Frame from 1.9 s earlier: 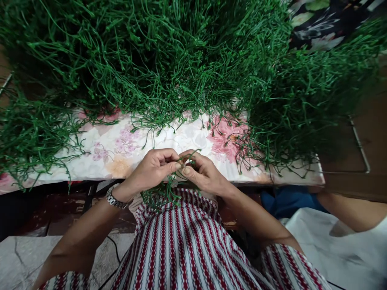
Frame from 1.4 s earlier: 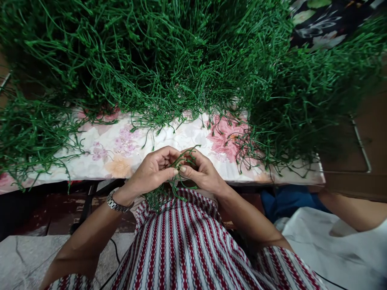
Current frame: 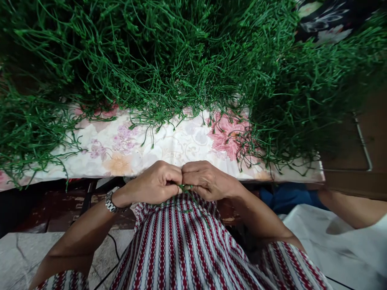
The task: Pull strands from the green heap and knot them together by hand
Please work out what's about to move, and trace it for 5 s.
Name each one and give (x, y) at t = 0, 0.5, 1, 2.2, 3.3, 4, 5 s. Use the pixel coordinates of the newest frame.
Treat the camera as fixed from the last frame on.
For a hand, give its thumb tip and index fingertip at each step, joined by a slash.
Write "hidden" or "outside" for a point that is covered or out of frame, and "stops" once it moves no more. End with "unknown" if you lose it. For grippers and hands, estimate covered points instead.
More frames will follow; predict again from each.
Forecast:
branched green plastic sprig: (181, 189) (166, 200) (167, 180) (169, 186) (170, 176) (169, 172) (154, 164)
small bunch of green strand pieces: hidden (202, 202) (196, 162) (190, 172) (189, 162) (189, 164) (214, 166)
left hand: (176, 185)/(170, 193) (175, 194)/(162, 199) (182, 164)/(183, 161) (180, 174)/(176, 179) (181, 156)/(174, 161) (181, 154)/(178, 154) (156, 134)/(151, 137)
right hand: (191, 181)/(193, 191) (197, 201)/(199, 208) (188, 159)/(182, 160) (182, 176)/(187, 180) (181, 165)/(179, 163) (179, 164)/(179, 169) (202, 168)/(199, 176)

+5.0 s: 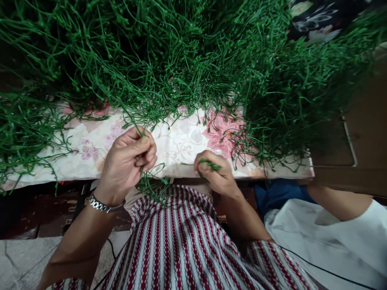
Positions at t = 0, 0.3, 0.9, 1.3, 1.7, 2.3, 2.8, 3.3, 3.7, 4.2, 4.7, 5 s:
branched green plastic sprig: (148, 165) (148, 165) (155, 166) (163, 164) (155, 155) (158, 156) (157, 159) (164, 170) (177, 168) (176, 171) (170, 184) (171, 182)
small bunch of green strand pieces: (209, 165) (372, 133) hidden hidden hidden hidden hidden hidden hidden hidden hidden hidden
left hand: (149, 134)/(144, 138) (149, 140)/(146, 142) (156, 143)/(155, 143) (167, 129)/(164, 131) (148, 109)/(154, 114) (158, 164)/(158, 149) (155, 162)/(159, 155) (156, 166)/(159, 157) (157, 170)/(165, 159) (158, 169)/(163, 163) (153, 168)/(158, 166) (155, 168)/(162, 165)
right hand: (197, 167)/(195, 175) (339, 119)/(324, 119) (340, 132)/(365, 110) (173, 172)/(169, 163) (163, 168)/(164, 171) (167, 162)/(162, 163) (168, 167)/(156, 164) (170, 161)/(169, 153) (172, 159)/(176, 155) (171, 161)/(173, 153) (170, 166)/(165, 161) (171, 164)/(170, 165)

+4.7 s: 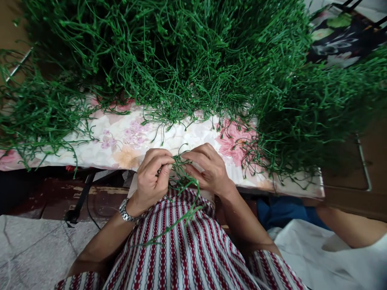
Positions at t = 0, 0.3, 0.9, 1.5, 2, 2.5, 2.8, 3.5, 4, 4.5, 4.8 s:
branched green plastic sprig: (184, 181) (185, 180) (178, 184) (181, 183) (183, 200) (184, 181) (188, 186) (172, 182) (166, 175) (166, 165) (162, 167)
small bunch of green strand pieces: hidden hidden hidden hidden hidden hidden hidden (198, 155) (188, 164) stops
left hand: (170, 164)/(176, 163) (172, 165)/(178, 162) (167, 164)/(176, 169) (170, 164)/(175, 166) (165, 178)/(173, 188) (175, 167)/(181, 166) (174, 168)/(181, 173) (177, 157)/(179, 160) (181, 158)/(179, 159) (177, 157)/(177, 158) (178, 158)/(182, 161)
right hand: (185, 165)/(182, 159) (187, 163)/(185, 164) (183, 169)/(181, 167) (181, 162)/(179, 159) (185, 182)/(188, 188) (180, 171)/(180, 166) (183, 170)/(182, 170) (193, 156)/(188, 159) (181, 166)/(181, 169) (179, 165)/(177, 161) (178, 165)/(178, 166)

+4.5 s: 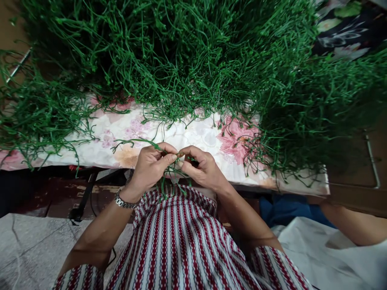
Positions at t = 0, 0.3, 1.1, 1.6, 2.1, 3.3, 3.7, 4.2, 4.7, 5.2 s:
branched green plastic sprig: (166, 164) (163, 165) (172, 166) (163, 157) (166, 153) (176, 166) (178, 171) (169, 167) (171, 159) (173, 157)
small bunch of green strand pieces: (189, 160) (187, 162) (190, 170) (195, 161) (192, 162) (190, 160) (194, 170) outside hidden hidden
left hand: (177, 155)/(177, 156) (179, 156)/(182, 159) (182, 155)/(177, 161) (168, 140)/(163, 146) (181, 146)/(183, 151) (184, 155)/(180, 158) (187, 155)/(179, 160) (175, 148)/(172, 153) (180, 147)/(178, 148) (189, 147)/(188, 150)
right hand: (180, 163)/(178, 159) (179, 164)/(179, 164) (180, 169)/(182, 173) (191, 160)/(187, 167) (181, 156)/(182, 158) (185, 162)/(183, 162) (185, 167)/(183, 173) outside/(383, 135) outside (193, 155)/(192, 161)

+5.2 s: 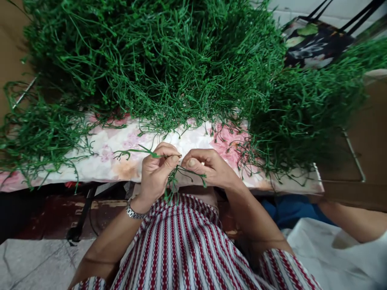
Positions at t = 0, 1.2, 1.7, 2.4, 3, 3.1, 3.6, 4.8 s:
branched green plastic sprig: hidden (182, 148) (174, 155) (175, 156) (174, 157) (174, 158) (174, 162) (178, 171)
left hand: (180, 156)/(180, 159) (160, 231)/(181, 220) (181, 160)/(175, 160) (173, 170)/(174, 173) (174, 170)/(173, 169) (174, 171)/(174, 171) (170, 176)/(169, 181) (174, 185)/(171, 191)
right hand: (185, 163)/(185, 169) (196, 137)/(194, 136) (183, 162)/(180, 159) (180, 171)/(176, 166) (178, 174)/(177, 170) (177, 174)/(176, 170) (178, 179)/(178, 180) (187, 185)/(190, 190)

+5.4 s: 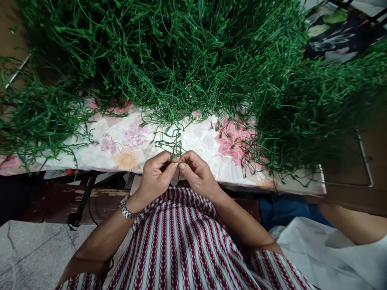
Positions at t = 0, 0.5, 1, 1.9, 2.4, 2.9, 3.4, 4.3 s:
branched green plastic sprig: (173, 151) (176, 151) (179, 157) (180, 162) (173, 166) (172, 184) (175, 170) (165, 177)
left hand: (175, 163)/(175, 165) (178, 169)/(174, 170) (176, 170)/(174, 174) (180, 161)/(184, 155) (178, 164)/(181, 165) (174, 179)/(172, 189) (177, 164)/(182, 167) (179, 164)/(178, 167)
right hand: (179, 164)/(180, 166) (178, 174)/(183, 179) (219, 148)/(214, 152) (193, 158)/(191, 157) (186, 162)/(184, 160) (188, 184)/(193, 189) (180, 168)/(176, 163) (201, 164)/(197, 170)

